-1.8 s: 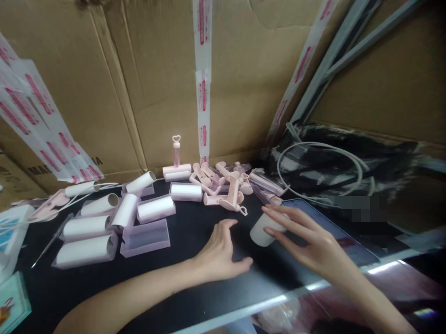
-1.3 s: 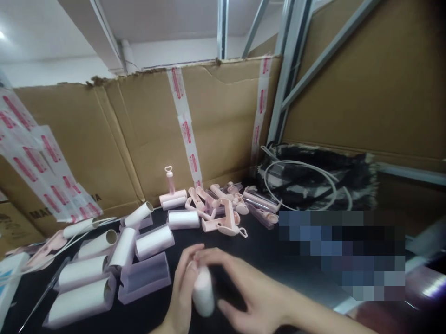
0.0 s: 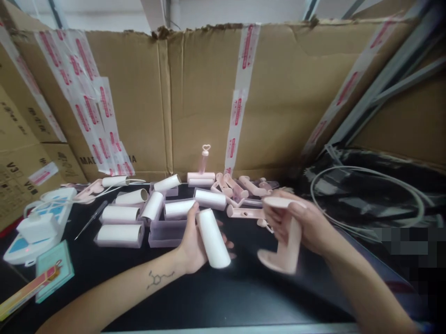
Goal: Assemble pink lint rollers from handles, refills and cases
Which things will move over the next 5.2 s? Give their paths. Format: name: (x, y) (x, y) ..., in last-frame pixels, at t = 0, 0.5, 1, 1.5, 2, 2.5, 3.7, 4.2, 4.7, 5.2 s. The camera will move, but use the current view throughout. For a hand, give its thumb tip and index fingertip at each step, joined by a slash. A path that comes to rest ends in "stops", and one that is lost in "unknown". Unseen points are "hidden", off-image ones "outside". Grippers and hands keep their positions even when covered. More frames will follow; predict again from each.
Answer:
white refill roll: (213, 238) (219, 248) (217, 251) (192, 256) (205, 239) (199, 237) (219, 265) (213, 256) (208, 254) (211, 260)
pink roller frame: (287, 239) (241, 261) (239, 259) (232, 264) (255, 266) (252, 272) (247, 229) (247, 255) (233, 257) (239, 274)
round pink end cap: hidden hidden hidden (214, 273) (214, 273) (214, 273) (223, 259) (212, 248) hidden hidden
left hand: (196, 203)/(222, 226) (207, 212)/(227, 237) (242, 261)/(232, 230) (217, 251)/(205, 247) (216, 231)/(211, 230) (198, 222)/(204, 229) (221, 285)/(212, 242) (222, 273)/(211, 242) (221, 250)/(197, 225) (223, 258)/(201, 231)
right hand: (283, 199)/(275, 212) (238, 216)/(241, 235) (239, 230)/(232, 217) (244, 234)/(227, 231) (245, 232)/(243, 238) (226, 254)/(219, 239) (229, 277)/(220, 248) (234, 229)/(232, 222) (233, 232)/(238, 231) (234, 232)/(243, 237)

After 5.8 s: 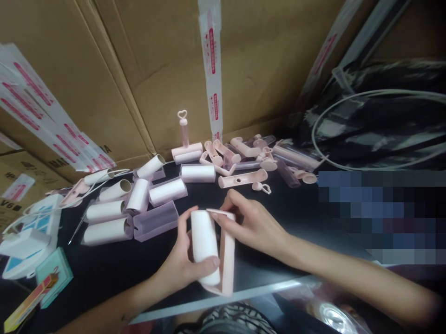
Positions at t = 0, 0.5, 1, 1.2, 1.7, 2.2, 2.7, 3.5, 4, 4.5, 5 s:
white refill roll: (205, 247) (214, 270) (214, 300) (207, 291) (201, 251) (191, 243) (182, 237) (203, 251) (203, 249) (200, 248) (191, 253)
pink roller frame: (227, 253) (241, 270) (241, 295) (232, 278) (213, 231) (199, 228) (186, 226) (207, 238) (207, 236) (200, 236) (194, 241)
translucent purple case: (155, 221) (155, 221) (155, 221) (155, 221) (155, 221) (171, 225) (187, 249) (201, 256) (200, 255) (196, 254) (185, 258)
translucent purple handle tube: hidden hidden hidden hidden hidden hidden hidden hidden (244, 148) (200, 220) (206, 233)
left hand: (222, 259)/(195, 209) (218, 304)/(209, 247) (222, 332)/(215, 275) (216, 331)/(216, 263) (209, 279)/(183, 205) (171, 235)/(172, 209) (199, 255)/(167, 205) (195, 257)/(178, 213) (194, 255)/(184, 216) (195, 258)/(185, 222) (194, 266)/(179, 216)
right hand: (217, 215)/(224, 215) (243, 282)/(227, 273) (245, 310)/(224, 302) (244, 304)/(213, 267) (210, 235)/(188, 221) unknown

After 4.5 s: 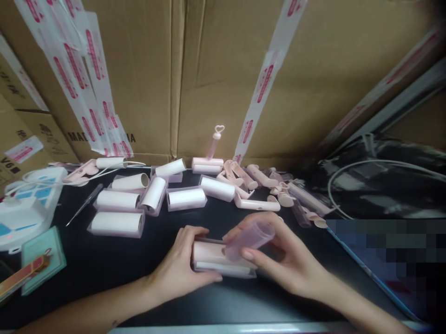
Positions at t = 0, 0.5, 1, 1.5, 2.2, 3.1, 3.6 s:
white refill roll: (223, 267) (215, 271) (221, 286) (235, 291) (229, 283) (241, 288) (248, 290)
pink roller frame: (220, 254) (214, 258) (216, 272) (248, 270) (231, 269) (244, 273) (250, 279)
translucent purple case: (224, 274) (215, 276) (224, 293) (238, 301) (231, 290) (242, 295) (249, 297)
translucent purple handle tube: (249, 240) (254, 256) (249, 257) (238, 242) (233, 240) hidden hidden
pink heart-loop cap: (277, 219) (277, 219) (277, 219) (276, 216) (242, 219) (241, 221) (244, 231)
left hand: (215, 277)/(209, 235) (214, 286)/(205, 228) (213, 303)/(202, 243) (282, 283)/(253, 208) (257, 262)/(266, 261) (256, 228)/(244, 243) (271, 246)/(245, 255)
right hand: (243, 248)/(242, 230) (239, 260)/(240, 245) (236, 269)/(238, 250) (275, 217)/(279, 216) (249, 246)/(235, 224) (248, 241)/(220, 234) (259, 255)/(240, 254)

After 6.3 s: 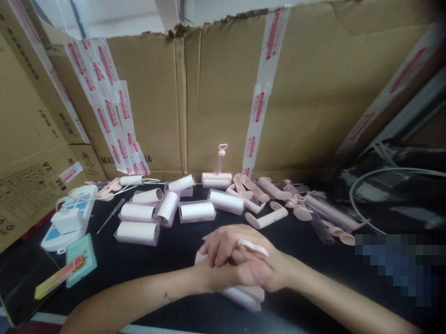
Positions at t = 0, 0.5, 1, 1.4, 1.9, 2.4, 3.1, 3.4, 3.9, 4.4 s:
white refill roll: (238, 298) (237, 302) (248, 308) (257, 313) (257, 325) (252, 326) (237, 284) (251, 282) (198, 158) (188, 183)
pink roller frame: (247, 289) (246, 289) (258, 295) (268, 301) (274, 318) (266, 317) (237, 272) (249, 269) (200, 149) (189, 176)
translucent purple case: (238, 303) (235, 307) (244, 312) (253, 317) (251, 329) (249, 331) (235, 287) (215, 222) (198, 162) (187, 187)
translucent purple handle tube: hidden (241, 261) (249, 270) (257, 279) (259, 283) (252, 283) (246, 258) (253, 246) (209, 132) (188, 161)
pink heart-loop cap: (252, 249) (254, 244) (264, 248) (268, 240) (282, 245) (275, 254) (256, 230) (260, 218) (217, 111) (186, 146)
white refill roll: (181, 184) (181, 184) (181, 184) (181, 184) (181, 184) (181, 184) (181, 184) (188, 180) (183, 176) (223, 249)
translucent purple case: (185, 192) (185, 192) (185, 192) (185, 192) (185, 192) (185, 192) (185, 192) (189, 190) (185, 188) (226, 262)
left hand: (235, 249)/(243, 247) (221, 226)/(241, 265) unknown
right hand: (236, 263)/(224, 267) (259, 227)/(210, 224) (238, 230)/(236, 238) (243, 242)/(209, 222) (256, 246)/(220, 260) (237, 253)/(231, 263) (254, 303)/(231, 255) (273, 297)/(248, 258) (207, 164)/(209, 154) (205, 180)/(203, 173)

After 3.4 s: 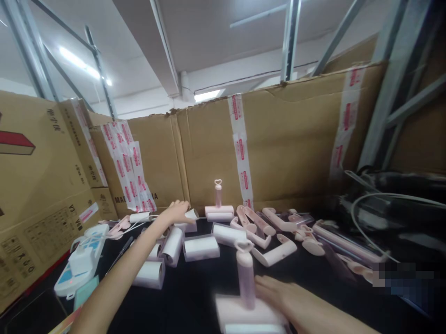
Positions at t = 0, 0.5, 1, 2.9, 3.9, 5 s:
white refill roll: (254, 329) (194, 196) (187, 220) stops
pink roller frame: (249, 312) (195, 188) (187, 213) stops
translucent purple case: (213, 259) (194, 199) (187, 224) stops
translucent purple handle tube: (246, 281) (200, 174) (186, 199) stops
pink heart-loop cap: (244, 250) (203, 159) (183, 186) stops
white refill roll: (187, 216) (181, 212) (223, 289) (244, 264) (264, 283) (253, 280)
translucent purple case: (190, 226) (185, 224) (231, 308) (191, 290) stops
round pink end cap: hidden hidden hidden (289, 257) (272, 247) (254, 268)
round pink end cap: hidden hidden hidden (281, 260) (287, 252) (301, 301)
left hand: (198, 226)/(193, 212) (186, 226)/(183, 212) (228, 326)/(219, 268) (176, 304)/(175, 263) (275, 304)/(256, 268) (261, 304)/(258, 259)
right hand: outside/(246, 298) (201, 201)/(203, 192) (202, 216)/(200, 209) (278, 241)/(280, 241) (268, 251)/(276, 247) (276, 290)/(280, 294)

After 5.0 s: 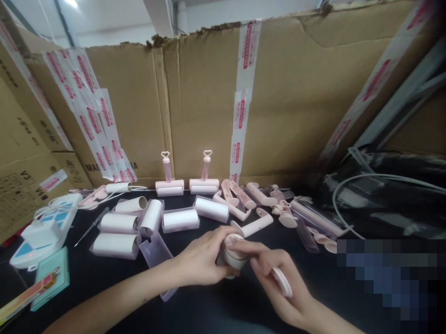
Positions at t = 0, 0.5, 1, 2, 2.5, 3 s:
white refill roll: (233, 256) (231, 254) (239, 237) (241, 259) (213, 222) (194, 211)
round pink end cap: (236, 245) (232, 242) (211, 231) (216, 254) (196, 209) (175, 192)
round pink end cap: (282, 281) (267, 290) hidden hidden hidden hidden
pink roller frame: (261, 195) (261, 195) (261, 195) (261, 195) (263, 193) (246, 173)
left hand: (237, 277)/(241, 235) (235, 273)/(231, 220) (231, 240)/(223, 217) (226, 249)/(237, 218) (198, 197)/(217, 208) (178, 182)/(205, 194)
right hand: (255, 267)/(261, 275) (245, 278)/(243, 285) (254, 220)/(241, 219) (264, 250)/(239, 216) (252, 181)/(256, 178) (241, 171)/(230, 179)

